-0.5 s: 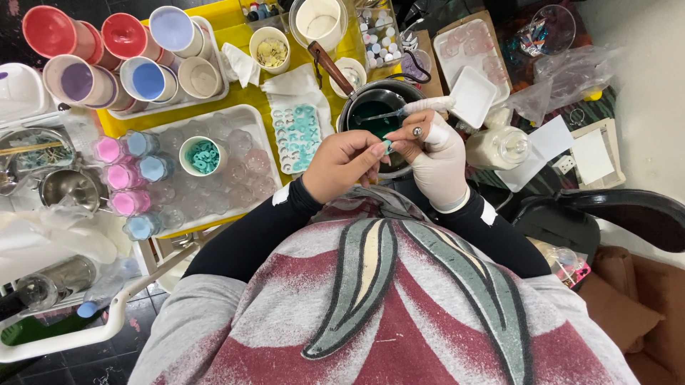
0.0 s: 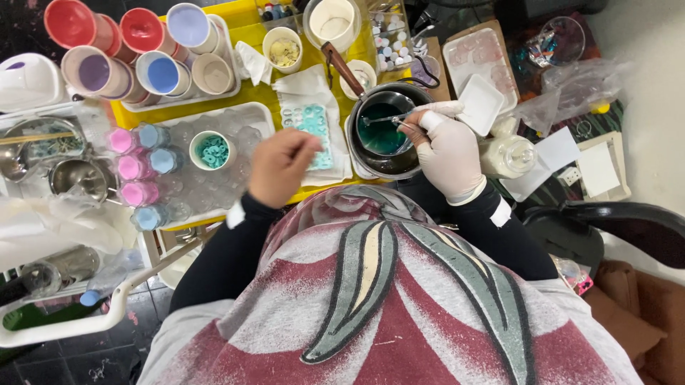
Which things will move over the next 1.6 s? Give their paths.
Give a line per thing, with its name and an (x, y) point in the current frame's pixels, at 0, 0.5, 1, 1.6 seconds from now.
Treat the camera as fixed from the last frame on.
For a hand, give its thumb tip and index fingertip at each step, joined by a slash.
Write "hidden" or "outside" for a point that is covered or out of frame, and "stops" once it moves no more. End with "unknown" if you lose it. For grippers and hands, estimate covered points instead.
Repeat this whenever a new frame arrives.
thin metal pick tool: (405, 124) (379, 124) (382, 123) (391, 129)
left hand: (316, 143)/(318, 147) (218, 147)/(211, 152) (247, 134)/(243, 135) (307, 134)/(274, 96)
right hand: (403, 128)/(407, 126) (379, 132)/(394, 128) (392, 125)/(394, 120) (391, 135)/(396, 116)

